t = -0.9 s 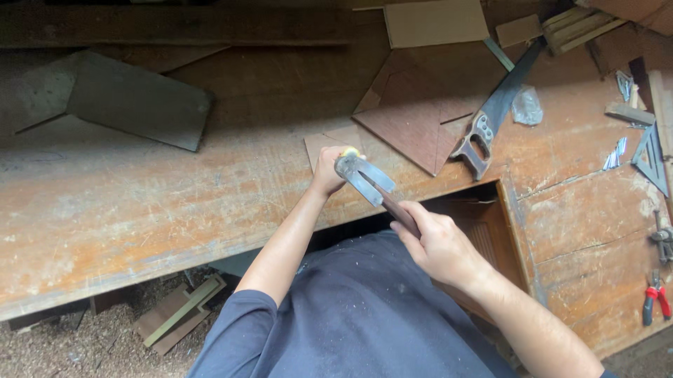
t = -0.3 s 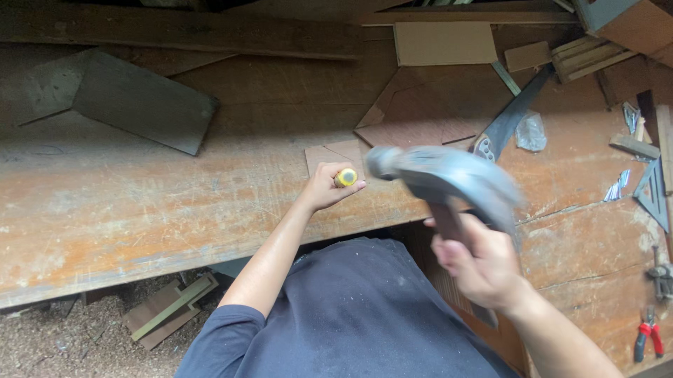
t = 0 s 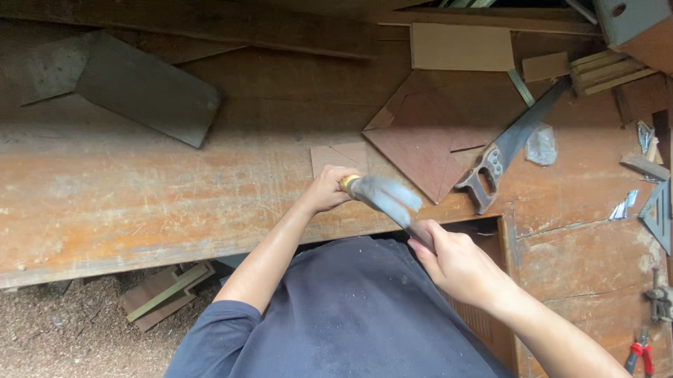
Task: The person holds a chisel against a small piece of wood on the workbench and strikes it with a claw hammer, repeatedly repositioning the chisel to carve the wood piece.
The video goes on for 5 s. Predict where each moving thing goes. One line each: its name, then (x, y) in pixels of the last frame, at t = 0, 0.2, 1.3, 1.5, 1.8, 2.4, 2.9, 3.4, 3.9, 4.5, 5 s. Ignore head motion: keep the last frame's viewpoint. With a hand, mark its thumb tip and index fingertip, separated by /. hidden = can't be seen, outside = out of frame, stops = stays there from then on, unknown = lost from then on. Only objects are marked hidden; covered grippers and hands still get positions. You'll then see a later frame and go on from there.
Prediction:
claw hammer with wooden handle: (405, 215) (403, 213) (427, 208) (463, 219) (386, 211) (400, 196) (609, 231) (403, 197) (494, 210) (383, 209) (496, 194)
yellow-handled chisel: (346, 184) (341, 185) (336, 185) (338, 189) (337, 177) (337, 180) (346, 173) (342, 178) (345, 169) (349, 170) (347, 174)
left hand: (367, 192)/(368, 179) (367, 193)/(372, 175) (357, 195)/(351, 185) (364, 191)/(349, 191) (360, 189)/(354, 181) (363, 184)/(364, 171) (367, 176)/(357, 176) (365, 184)/(366, 173) (367, 173)/(360, 174) (365, 183)/(363, 172) (368, 179)/(359, 175)
right hand: (420, 248)/(423, 232) (413, 245)/(414, 230) (429, 242)/(427, 220) (459, 261)/(453, 233) (401, 244)/(408, 235) (404, 233)/(403, 225) (547, 274)/(518, 236) (406, 231)/(409, 221) (497, 255)/(470, 221) (399, 239)/(399, 228) (498, 247)/(470, 221)

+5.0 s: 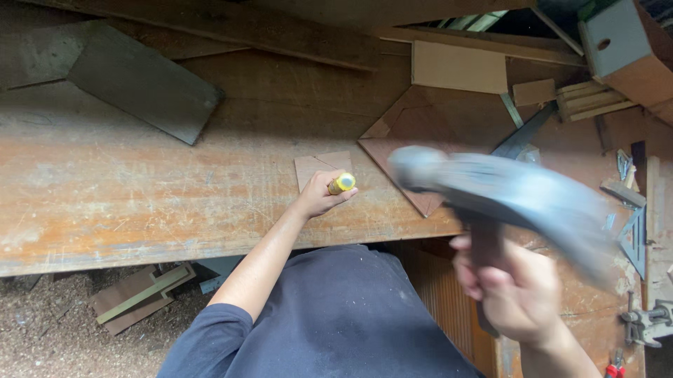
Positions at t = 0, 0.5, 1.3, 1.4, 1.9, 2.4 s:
claw hammer with wooden handle: (489, 215) (413, 202) (611, 271) (603, 297) (432, 191) (444, 202)
left hand: (362, 191)/(353, 187) (362, 197)/(358, 188) (359, 194)/(352, 188) (360, 194)/(353, 187) (361, 197)/(355, 184) (350, 201)/(346, 189)
right hand: (489, 267)/(462, 240) (420, 231)/(423, 220) (626, 314)/(548, 265) (593, 311)/(535, 269) (429, 215)/(423, 220) (445, 243)/(434, 239)

